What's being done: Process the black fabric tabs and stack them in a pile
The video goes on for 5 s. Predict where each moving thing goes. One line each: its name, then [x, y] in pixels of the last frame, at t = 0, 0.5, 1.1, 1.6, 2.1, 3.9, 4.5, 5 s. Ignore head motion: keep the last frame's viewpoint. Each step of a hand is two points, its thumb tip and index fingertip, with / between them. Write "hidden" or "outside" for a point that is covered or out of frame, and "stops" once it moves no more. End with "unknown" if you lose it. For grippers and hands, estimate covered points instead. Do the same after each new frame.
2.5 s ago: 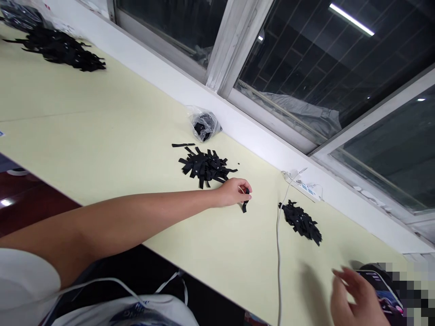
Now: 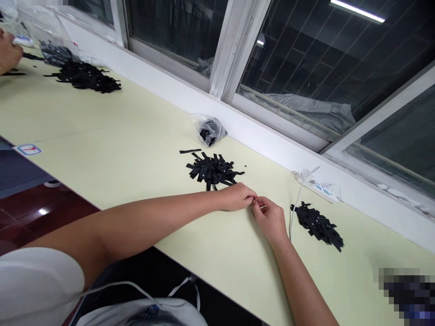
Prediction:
black fabric tab: [255, 201] [254, 203] [259, 197] [264, 200] [263, 200] [260, 200] [257, 198] [255, 185]
left hand: [251, 200]/[256, 207] [249, 196]/[255, 197] [254, 192]/[255, 190] [256, 209]/[255, 210] [256, 201]/[255, 205] [258, 196]/[260, 199] [258, 195]/[258, 198] [253, 183]/[253, 187]
right hand: [254, 203]/[252, 203] [259, 205]/[258, 210] [265, 201]/[265, 207] [266, 202]/[265, 205] [265, 203]/[263, 203] unknown

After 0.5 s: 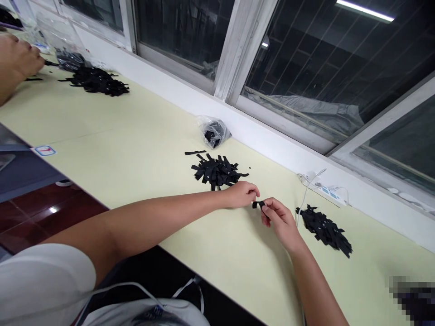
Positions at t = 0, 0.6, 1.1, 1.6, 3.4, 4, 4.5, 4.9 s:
black fabric tab: [259, 205] [264, 199] [269, 202] [268, 202] [265, 202] [262, 200] [260, 186] [257, 181]
left hand: [254, 197]/[260, 199] [259, 193]/[259, 192] [261, 211]/[260, 212] [260, 203]/[260, 207] [263, 197]/[265, 201] [263, 197]/[263, 200] [258, 185]/[257, 189] [256, 179]/[255, 183]

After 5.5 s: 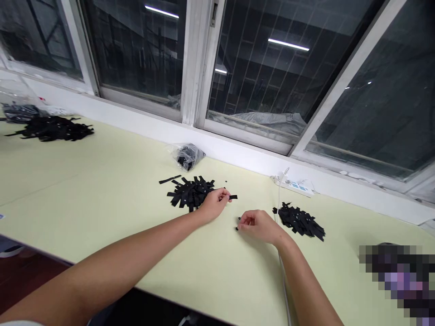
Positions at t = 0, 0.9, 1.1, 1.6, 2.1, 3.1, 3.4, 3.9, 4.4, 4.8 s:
black fabric tab: [232, 197] [235, 198] [235, 199] [236, 198] [240, 202] [245, 205] [254, 200] [254, 200] [250, 202] [246, 203]
left hand: [230, 197]/[231, 198] [232, 200]/[233, 200] [231, 200]/[234, 200] [233, 205]/[238, 199] [238, 211]/[242, 202] [239, 212]/[244, 198] [238, 213]/[242, 207] [238, 221]/[242, 227] [231, 224]/[231, 226] [235, 214]/[235, 215]
right hand: [243, 227]/[244, 229] [242, 222]/[238, 225] [243, 215]/[240, 216] [242, 207]/[240, 207] [240, 206]/[240, 206] [245, 203]/[249, 204] [254, 197]/[259, 200] [254, 197]/[257, 200] [251, 199]/[254, 201] [247, 201]/[250, 203]

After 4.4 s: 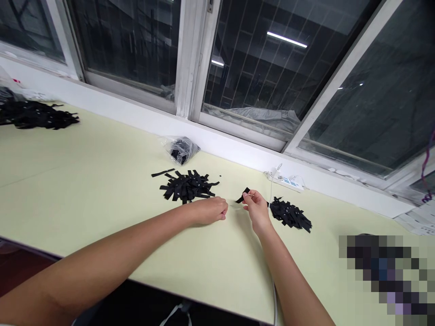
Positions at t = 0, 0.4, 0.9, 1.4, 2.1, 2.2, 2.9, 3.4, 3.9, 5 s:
black fabric tab: [243, 196] [239, 197] [230, 204] [231, 203] [232, 202] [231, 202] [234, 202] [250, 203] [245, 206] [237, 201]
left hand: [223, 216]/[223, 219] [227, 207]/[227, 208] [231, 204]/[231, 200] [232, 201]/[231, 198] [235, 199]/[232, 196] [235, 199]/[232, 196] [237, 200]/[234, 197] [233, 201]/[236, 201] [237, 199]/[238, 201] [234, 195]/[238, 196]
right hand: [243, 193]/[246, 195] [239, 194]/[242, 197] [230, 200]/[232, 202] [231, 200]/[233, 202] [233, 200]/[234, 198] [233, 200]/[234, 198] [237, 198]/[236, 198] [251, 199]/[249, 199] [247, 199]/[248, 199] [242, 195]/[243, 194]

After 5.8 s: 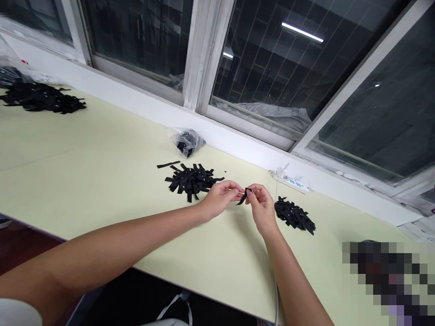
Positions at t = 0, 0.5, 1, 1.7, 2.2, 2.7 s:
left hand: [241, 190]/[243, 191] [241, 193]/[241, 192] [241, 195]/[242, 193] stops
right hand: [248, 190]/[248, 189] [242, 193]/[242, 193] [242, 194]/[241, 193] [241, 197]/[238, 195] stops

